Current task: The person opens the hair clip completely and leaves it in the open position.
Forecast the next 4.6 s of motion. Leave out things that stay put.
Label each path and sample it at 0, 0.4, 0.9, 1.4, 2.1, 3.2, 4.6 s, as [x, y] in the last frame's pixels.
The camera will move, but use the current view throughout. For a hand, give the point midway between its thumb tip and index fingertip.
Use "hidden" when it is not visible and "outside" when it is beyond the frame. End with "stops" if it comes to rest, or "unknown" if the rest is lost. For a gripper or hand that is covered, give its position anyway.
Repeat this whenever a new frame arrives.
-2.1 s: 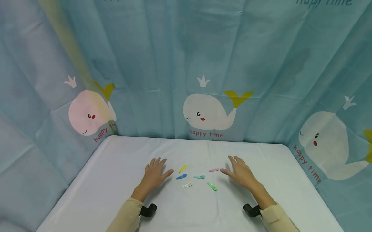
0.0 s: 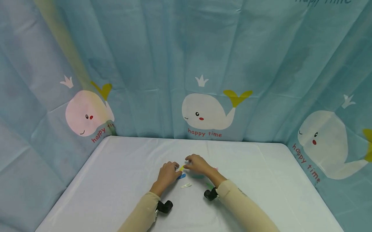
yellow hair clip: [182, 169] [182, 169] [182, 170] [183, 166] [185, 164] [191, 165] [192, 167]
left hand: [176, 172] [177, 173] [175, 173] [177, 169] [179, 166] [185, 166] [187, 168]
right hand: [181, 165] [179, 167] [181, 170] [182, 166] [184, 165] [189, 166] [191, 168]

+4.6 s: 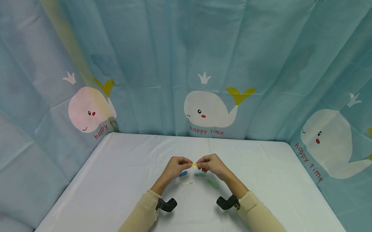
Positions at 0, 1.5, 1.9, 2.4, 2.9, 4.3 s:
yellow hair clip: [194, 165] [195, 164] [194, 164] [194, 161] [194, 161] [193, 157]
left hand: [188, 165] [188, 164] [188, 164] [187, 161] [187, 161] [185, 158]
right hand: [193, 166] [194, 166] [194, 166] [193, 163] [193, 162] [193, 157]

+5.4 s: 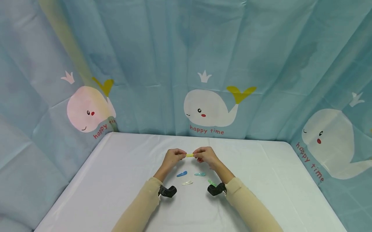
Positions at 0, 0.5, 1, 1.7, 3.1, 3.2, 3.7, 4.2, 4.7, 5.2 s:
left hand: [182, 156] [180, 158] [180, 160] [180, 161] [173, 175] stops
right hand: [190, 155] [189, 158] [188, 160] [188, 161] [183, 171] stops

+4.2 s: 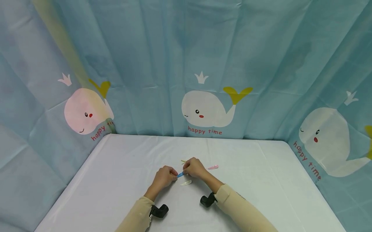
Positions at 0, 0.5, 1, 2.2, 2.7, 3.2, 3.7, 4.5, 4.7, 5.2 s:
blue hair clip: [180, 175] [180, 175] [181, 174] [185, 166] [188, 164] stops
left hand: [173, 179] [173, 179] [173, 177] [178, 168] [181, 167] stops
right hand: [179, 174] [180, 176] [181, 175] [184, 168] [188, 166] stops

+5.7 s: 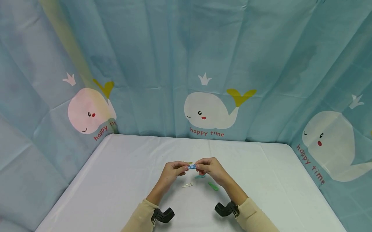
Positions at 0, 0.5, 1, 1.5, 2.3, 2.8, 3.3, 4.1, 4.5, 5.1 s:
blue hair clip: [192, 167] [192, 167] [190, 166] [190, 166] [187, 167] [182, 171] [180, 174] stops
left hand: [184, 167] [184, 168] [183, 168] [182, 167] [178, 169] [174, 173] [172, 177] [172, 177] [176, 181] [178, 186]
right hand: [191, 168] [191, 167] [191, 167] [189, 166] [185, 167] [182, 172] [180, 176] [184, 175] [187, 177] [188, 183]

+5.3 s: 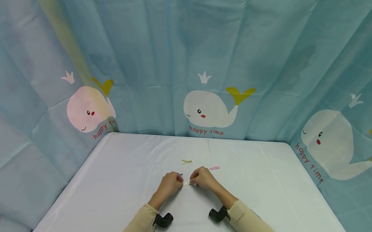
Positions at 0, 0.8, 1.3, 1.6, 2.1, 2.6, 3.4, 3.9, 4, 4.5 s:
white hair clip: [187, 183] [187, 184] [189, 180] [191, 178] [194, 176] stops
left hand: [178, 186] [178, 187] [181, 183] [183, 180] [187, 179] [189, 179] stops
right hand: [187, 183] [188, 184] [189, 180] [191, 179] [195, 178] [196, 177] stops

